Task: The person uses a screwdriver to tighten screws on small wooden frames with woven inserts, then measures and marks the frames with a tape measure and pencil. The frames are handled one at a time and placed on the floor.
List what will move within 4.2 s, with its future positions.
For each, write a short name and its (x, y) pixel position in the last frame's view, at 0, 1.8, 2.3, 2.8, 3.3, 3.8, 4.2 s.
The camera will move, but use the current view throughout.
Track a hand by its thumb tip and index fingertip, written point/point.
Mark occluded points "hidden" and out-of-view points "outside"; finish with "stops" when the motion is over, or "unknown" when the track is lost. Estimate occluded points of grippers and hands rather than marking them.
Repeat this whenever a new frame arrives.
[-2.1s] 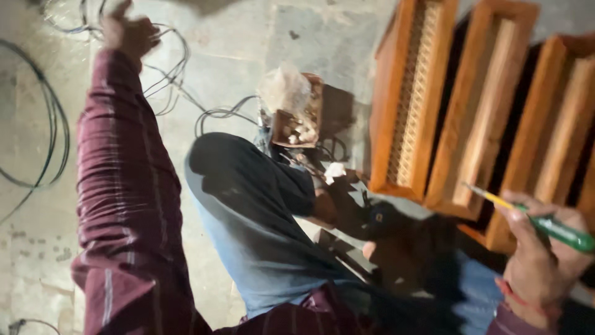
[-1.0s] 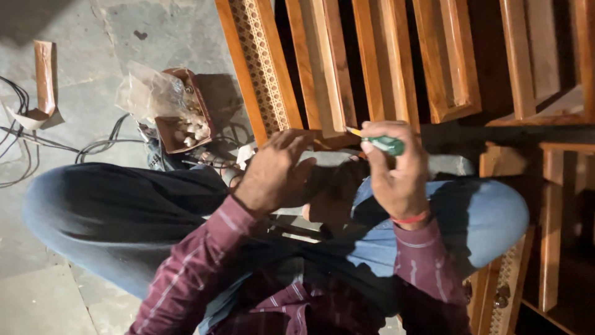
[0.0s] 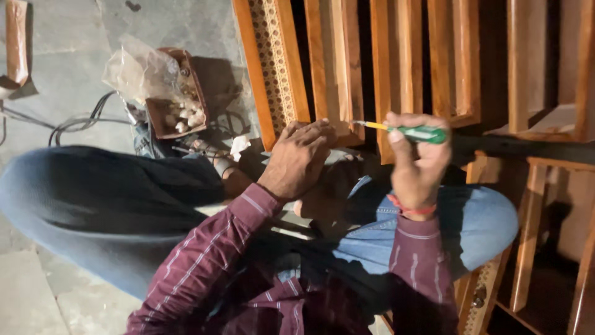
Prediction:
green-handled screwdriver: (402, 130) (439, 124) (435, 125) (442, 102) (476, 145) (445, 158) (459, 146)
right hand: (393, 134)/(405, 125) (446, 128)/(468, 122) (443, 129)/(462, 123) (449, 107)/(471, 100) (465, 145)/(476, 135) (437, 156)/(447, 147) (457, 147)/(471, 138)

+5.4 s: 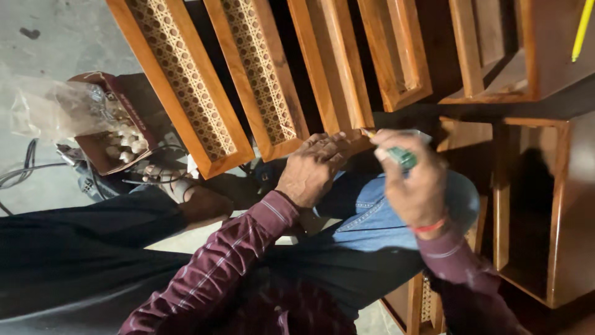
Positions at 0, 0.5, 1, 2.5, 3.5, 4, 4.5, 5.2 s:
green-handled screwdriver: (390, 151) (415, 118) (407, 116) (459, 113) (456, 109) (438, 102) (450, 97) (354, 128)
wooden drawer with woven insert: (332, 65) (332, 65) (332, 65) (332, 65) (332, 65) (332, 65) (332, 65) (327, 50)
left hand: (338, 165)/(347, 152) (340, 164)/(348, 150) (338, 146)/(340, 113) (320, 124)/(313, 131) outside outside unknown
right hand: (381, 150)/(386, 140) (414, 118)/(424, 108) (414, 111)/(423, 101) (456, 108)/(475, 100) (449, 107)/(463, 102) (448, 103)/(456, 99) (449, 94)/(459, 91) (348, 150)/(365, 119)

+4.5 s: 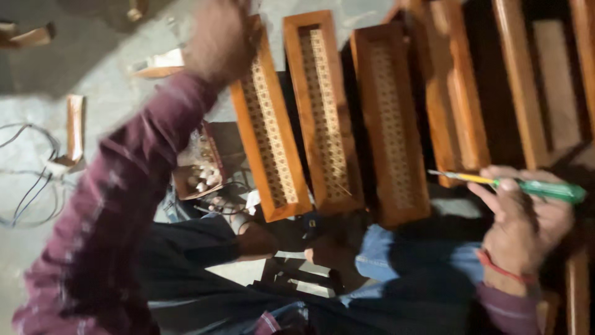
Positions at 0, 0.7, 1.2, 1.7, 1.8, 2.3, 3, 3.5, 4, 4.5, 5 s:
green-handled screwdriver: (509, 184) (407, 196) (374, 198) (307, 141) (286, 135) (314, 121) (434, 138) (426, 185) (366, 251) (345, 254) (364, 245)
wooden drawer with woven insert: (267, 121) (267, 121) (261, 106) (222, 24) (211, 10) (206, 42) stops
wooden drawer with woven insert: (323, 112) (323, 112) (321, 112) (288, 41) (277, 29) (266, 43) stops
wooden drawer with woven insert: (390, 126) (388, 125) (374, 108) (337, 45) (326, 43) (319, 44) (286, 122) stops
wooden drawer with woven insert: (450, 88) (450, 88) (450, 88) (450, 88) (450, 88) (450, 88) (408, 78) (360, 128) (359, 145) (353, 155) (357, 153)
right hand: (509, 182)/(520, 181) (399, 216)/(419, 189) (389, 205)/(382, 182) (307, 142)/(311, 133) (290, 132)/(291, 124) (318, 127)/(321, 114) (425, 144)/(441, 140) (394, 166)/(407, 178) (353, 254)/(372, 245) (333, 251)/(345, 240) (360, 241)/(373, 237)

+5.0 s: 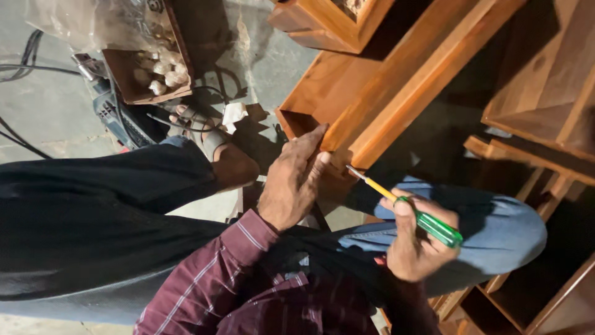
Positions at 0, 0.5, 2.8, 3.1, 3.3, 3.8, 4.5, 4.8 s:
green-handled screwdriver: (404, 206) (393, 216) (402, 226) (398, 208) (396, 206) (401, 210) outside (594, 216)
wooden drawer with woven insert: (414, 84) (409, 87) (408, 77) (408, 77) (408, 77) (408, 77) (406, 67) (404, 27)
right hand: (401, 201)/(415, 196) (384, 207)/(402, 213) (392, 215)/(400, 209) (389, 200)/(396, 195) (385, 199)/(392, 191) (387, 202)/(400, 196) (588, 214)/outside (575, 207)/outside

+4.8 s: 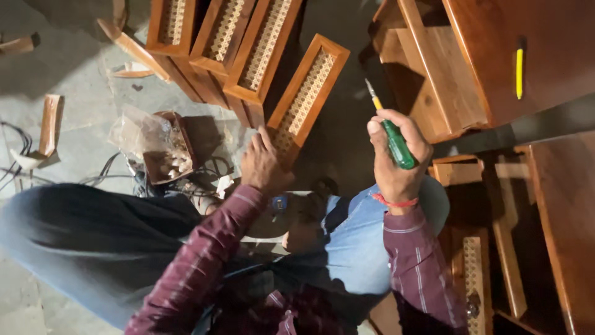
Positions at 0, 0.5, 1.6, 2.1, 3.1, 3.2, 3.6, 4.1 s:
green-handled screwdriver: (390, 126) (370, 121) (371, 112) (351, 133) (279, 212) (275, 214) (247, 225) (236, 257)
wooden drawer with woven insert: (305, 98) (306, 128) (256, 150) stops
left hand: (289, 172)/(259, 125) (251, 170)/(248, 121) (268, 172)/(253, 117) (333, 169)/(332, 164) (260, 216)/(257, 204) (257, 219)/(253, 207) (231, 230)/(230, 215) (224, 264)/(226, 255)
right hand: (372, 123)/(380, 113) (353, 124)/(357, 110) (364, 112)/(360, 116) (352, 120)/(351, 132) (323, 226)/(321, 213) (320, 228)/(318, 215) (303, 237)/(298, 227) (268, 258)/(268, 249)

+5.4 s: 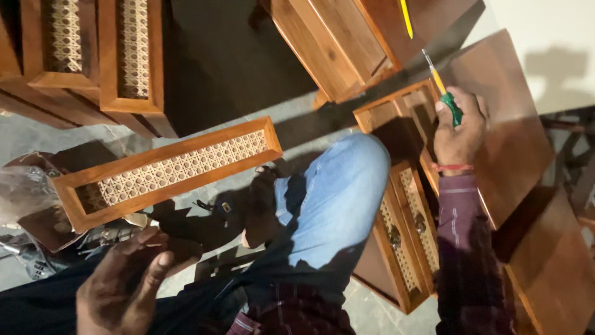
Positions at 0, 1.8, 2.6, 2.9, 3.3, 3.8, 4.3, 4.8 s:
yellow pencil: (406, 17) hidden (255, 220) (252, 237) (304, 113) (215, 113) (259, 138) (298, 124)
blue tape measure: (226, 207) hidden (202, 240) (227, 260) (2, 245) (35, 263) hidden hidden
left hand: (170, 258)/(153, 233) (242, 196)/(236, 194) (233, 237)/(217, 201) (256, 273)/(224, 215) (49, 236)/(50, 231) (90, 253)/(88, 248) (139, 225)/(132, 227) (141, 219)/(131, 217)
right hand: (440, 103)/(446, 90) (407, 142)/(419, 132) (256, 232)/(252, 212) (258, 251)/(257, 235) (317, 123)/(322, 117) (253, 152)/(253, 136) (262, 115)/(267, 113) (297, 103)/(301, 107)

